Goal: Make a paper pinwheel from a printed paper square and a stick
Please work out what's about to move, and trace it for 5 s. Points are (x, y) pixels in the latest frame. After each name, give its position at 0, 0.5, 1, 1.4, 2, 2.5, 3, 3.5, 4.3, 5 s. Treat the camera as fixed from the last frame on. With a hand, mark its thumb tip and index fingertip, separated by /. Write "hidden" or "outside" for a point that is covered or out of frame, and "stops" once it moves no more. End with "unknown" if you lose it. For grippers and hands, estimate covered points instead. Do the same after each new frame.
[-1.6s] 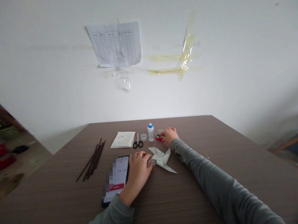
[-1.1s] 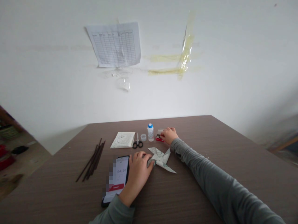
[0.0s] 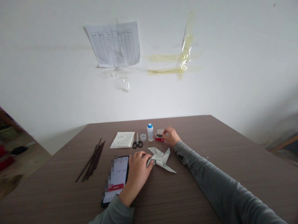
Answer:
small metal thumbtack: (163, 134) (167, 138) (170, 143) (168, 147) (166, 153) (164, 156) (163, 156) (163, 157) hidden hidden
left hand: (149, 160)/(151, 158) (149, 160)/(152, 159) (152, 158)/(154, 158) (152, 159)/(154, 160) (152, 156)/(154, 154) (155, 155)/(156, 153) (158, 158)/(157, 158) (158, 157)/(159, 158) (158, 157)/(160, 158) (160, 160)/(160, 158)
right hand: (164, 134)/(162, 137) (167, 138)/(169, 141) (166, 142)/(170, 146) (167, 146)/(166, 148) (164, 154)/(165, 154) (163, 158)/(164, 157) (162, 158)/(163, 158) (162, 159)/(162, 159) (163, 158)/(164, 152) (163, 159)/(159, 147)

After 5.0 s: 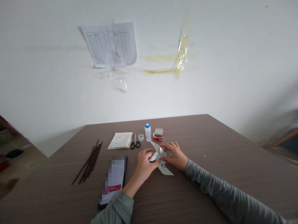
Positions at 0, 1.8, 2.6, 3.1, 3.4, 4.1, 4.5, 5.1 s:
right hand: (160, 160)/(156, 147) (159, 159)/(160, 158) (158, 158)/(160, 157) (161, 157)/(159, 152) (162, 157)/(159, 152) (174, 154)/(167, 146) (175, 156)/(168, 149) (176, 155)/(169, 149)

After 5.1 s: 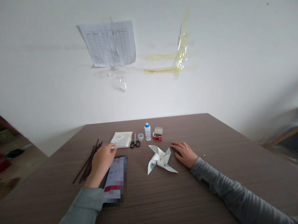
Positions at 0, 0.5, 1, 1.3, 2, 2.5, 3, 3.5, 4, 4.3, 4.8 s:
printed paper pinwheel: (161, 159) (161, 159) (161, 159) (161, 159) (161, 159) (161, 159) (161, 159) (161, 159) (163, 160) (165, 156) (168, 153)
thin dark brown stick: hidden hidden hidden hidden (110, 157) (135, 165) (136, 166) (137, 166) (138, 166) (138, 166) (140, 163)
left hand: (113, 148)/(116, 146) (102, 151)/(103, 152) (102, 151)/(104, 153) (102, 150)/(102, 155) (112, 149)/(115, 153) (137, 158)/(140, 160) (137, 159)/(140, 161) (139, 161)/(140, 162) (137, 161)/(141, 164) (138, 162)/(141, 164) (139, 160)/(144, 163)
right hand: (175, 154)/(168, 148) (175, 154)/(168, 148) (175, 154)/(168, 148) (175, 154)/(168, 148) (175, 154)/(168, 148) (175, 154)/(168, 148) (173, 149)/(167, 146) (160, 159)/(157, 152) (161, 160)/(162, 157) (164, 153)/(166, 152) (170, 148)/(167, 148)

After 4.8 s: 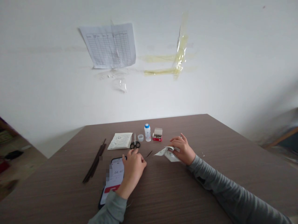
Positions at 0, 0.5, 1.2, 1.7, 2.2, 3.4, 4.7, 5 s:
printed paper pinwheel: (168, 154) (166, 158) (166, 156) (166, 156) (166, 156) (166, 154) (168, 157) (169, 162)
thin dark brown stick: (140, 164) (146, 157) (153, 160) (154, 159) (153, 159) (153, 157) (153, 159) (154, 163)
left hand: (140, 161)/(144, 164) (144, 156)/(149, 156) (148, 159)/(154, 162) (149, 159)/(154, 162) (148, 159)/(154, 161) (147, 158)/(155, 156) (148, 159)/(153, 159) (147, 163)/(151, 165)
right hand: (170, 148)/(167, 149) (168, 152)/(164, 155) (170, 153)/(164, 154) (169, 151)/(165, 153) (168, 151)/(163, 151) (169, 149)/(165, 150) (168, 154)/(168, 155) (168, 159)/(168, 160)

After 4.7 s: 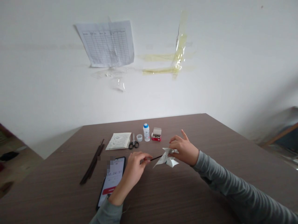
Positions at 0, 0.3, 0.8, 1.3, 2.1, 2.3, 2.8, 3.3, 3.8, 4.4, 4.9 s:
thin dark brown stick: (152, 159) (153, 164) (153, 166) (153, 166) (152, 166) (151, 166) (151, 166) stops
left hand: (147, 159)/(151, 159) (146, 164)/(150, 165) (149, 164)/(150, 167) (147, 165)/(151, 166) (147, 166)/(152, 167) (147, 167)/(153, 167) (147, 167)/(153, 167) (148, 167)/(153, 166) (149, 167)/(153, 167) (148, 166)/(153, 165) (148, 165)/(152, 163)
right hand: (167, 154)/(167, 155) (167, 159)/(168, 160) (167, 162)/(166, 160) (167, 162)/(166, 160) (167, 161)/(164, 159) (167, 162)/(164, 159) (169, 162)/(164, 158) (167, 160)/(163, 156) (169, 161)/(164, 157) (168, 162)/(164, 158) (164, 160)/(165, 159)

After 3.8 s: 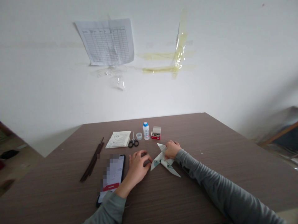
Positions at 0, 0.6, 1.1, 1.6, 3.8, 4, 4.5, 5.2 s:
printed paper pinwheel: (164, 159) (164, 158) (163, 157) (164, 157) (158, 138) (159, 136) (165, 133) (165, 133)
thin dark brown stick: (150, 163) (150, 163) (149, 162) (149, 162) (150, 151) (150, 151) (158, 149) (164, 152)
left hand: (148, 164)/(151, 164) (147, 164)/(152, 163) (147, 163)/(151, 161) (147, 163)/(150, 160) (142, 157)/(144, 160) (144, 156)/(146, 159) (153, 156)/(155, 159) (155, 162)/(157, 161)
right hand: (167, 159)/(162, 155) (167, 160)/(163, 156) (162, 158)/(164, 157) (161, 159)/(163, 154) (163, 146)/(163, 152) (162, 149)/(161, 152) (158, 150)/(159, 153) (163, 151)/(164, 153)

